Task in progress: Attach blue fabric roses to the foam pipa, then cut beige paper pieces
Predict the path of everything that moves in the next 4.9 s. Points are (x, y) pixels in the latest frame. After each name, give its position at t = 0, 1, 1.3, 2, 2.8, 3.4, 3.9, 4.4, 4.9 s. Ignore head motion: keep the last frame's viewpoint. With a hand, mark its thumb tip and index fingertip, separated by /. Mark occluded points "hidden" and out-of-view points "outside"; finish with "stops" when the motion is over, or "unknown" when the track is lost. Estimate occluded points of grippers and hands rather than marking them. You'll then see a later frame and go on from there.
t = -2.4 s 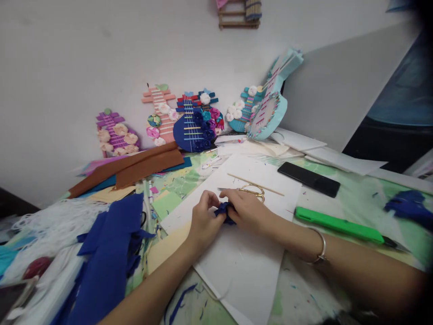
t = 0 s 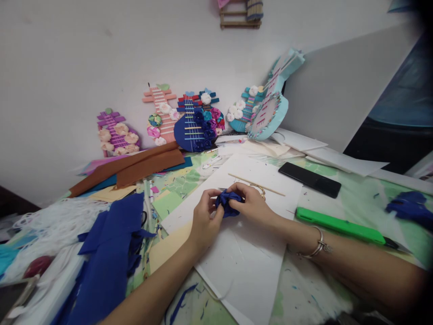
blue fabric rose: (229, 203) (226, 207) (228, 207) (227, 209) (225, 208) (226, 204) (228, 205) (228, 209) (223, 210)
left hand: (222, 205)/(222, 195) (217, 202)/(222, 191) (216, 202)/(227, 190) (216, 202)/(227, 195) (215, 197)/(220, 193) (219, 206)/(219, 192) (221, 204)/(221, 192) (218, 203)/(220, 195) (216, 206)/(217, 197)
right hand: (232, 202)/(227, 196) (232, 207)/(226, 199) (232, 207)/(225, 198) (230, 209)/(227, 200) (230, 208)/(227, 199) (232, 204)/(229, 196) (233, 204)/(224, 190) (231, 203)/(225, 201) (230, 204)/(228, 206)

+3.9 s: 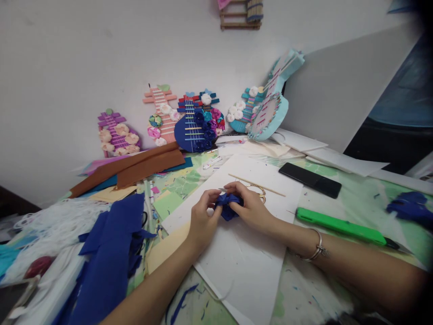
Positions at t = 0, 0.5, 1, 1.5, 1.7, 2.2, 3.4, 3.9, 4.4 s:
left hand: (221, 204)/(221, 193) (219, 204)/(220, 196) (216, 207)/(217, 197) (218, 203)/(220, 198) (218, 204)/(223, 197) (222, 204)/(227, 203) (222, 201)/(222, 195) (222, 206)/(226, 203) (220, 205)/(222, 206)
right hand: (234, 204)/(225, 191) (232, 204)/(226, 201) (231, 205)/(228, 207) (231, 201)/(229, 202) (232, 201)/(229, 201) (231, 203)/(229, 202) (232, 200)/(232, 198) (233, 205)/(226, 201) (233, 206)/(230, 205)

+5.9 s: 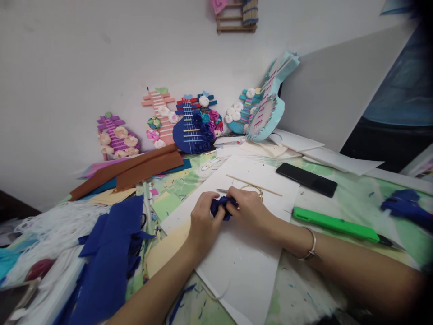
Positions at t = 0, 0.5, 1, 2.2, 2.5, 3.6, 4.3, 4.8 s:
left hand: (219, 205)/(221, 198) (219, 203)/(224, 199) (220, 204)/(225, 201) (229, 208)/(220, 190) (222, 206)/(218, 192) (219, 208)/(219, 195) stops
right hand: (230, 202)/(228, 202) (229, 204)/(221, 198) (230, 203)/(222, 201) (231, 198)/(226, 196) (228, 202)/(222, 194) (232, 204)/(224, 201) stops

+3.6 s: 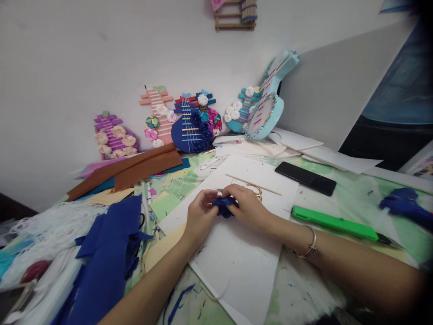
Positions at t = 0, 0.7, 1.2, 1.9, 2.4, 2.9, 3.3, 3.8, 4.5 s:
blue fabric rose: (225, 206) (225, 209) (223, 205) (218, 201) (217, 200) (218, 204) (219, 208) stops
left hand: (218, 207)/(218, 195) (216, 206)/(217, 196) (218, 205)/(219, 200) (210, 201)/(211, 195) (209, 201)/(210, 196) (211, 207)/(212, 201) (208, 209)/(214, 206) (208, 207)/(212, 204) (208, 205)/(212, 201)
right hand: (231, 203)/(223, 200) (229, 205)/(225, 204) (227, 200)/(225, 201) (224, 211)/(219, 194) (224, 209)/(216, 192) (220, 202)/(215, 193) (223, 199)/(218, 200) (222, 202)/(217, 199) (220, 207)/(211, 202)

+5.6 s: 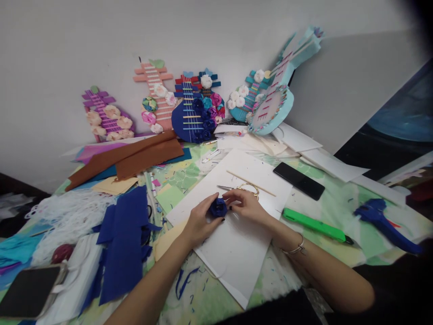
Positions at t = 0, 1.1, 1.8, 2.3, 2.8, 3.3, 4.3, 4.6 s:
blue fabric rose: (218, 208) (218, 206) (209, 202) (203, 197) (197, 192) (190, 185) (200, 195) (198, 198)
dark blue foam pipa with roses: (191, 118) (191, 118) (191, 118) (192, 118) (197, 118) (205, 147) (212, 160) (211, 164)
left hand: (221, 217)/(220, 194) (220, 214)/(216, 191) (213, 211)/(207, 188) unknown
right hand: (233, 208)/(224, 198) (226, 211)/(225, 199) (212, 127)/(212, 126) (206, 122)/(206, 123) (214, 121)/(214, 122) (237, 167)/(234, 160) (242, 181)/(239, 175) (243, 184)/(245, 181)

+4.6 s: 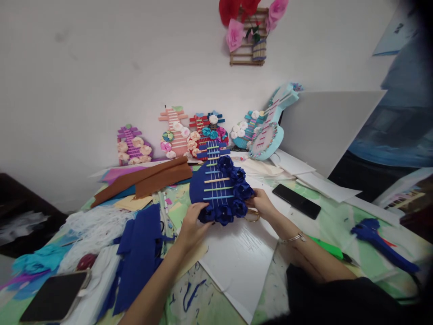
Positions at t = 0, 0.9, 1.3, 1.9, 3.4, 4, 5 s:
blue fabric rose: (206, 213) (212, 235) (211, 232) (210, 232) (210, 204) (212, 220) (221, 227)
dark blue foam pipa with roses: (218, 183) (218, 211) (218, 209) (219, 207) (219, 171) (224, 199) (227, 214)
blue hot glue gun: (375, 237) (375, 237) (375, 237) (362, 232) (379, 240) (379, 240) (372, 235)
left hand: (211, 219)/(209, 205) (212, 244)/(218, 238) (213, 241)/(218, 235) (213, 241)/(217, 235) (204, 209)/(213, 210) (215, 229)/(218, 224) (221, 232)/(222, 230)
right hand: (244, 201)/(246, 199) (313, 214)/(311, 205) unknown

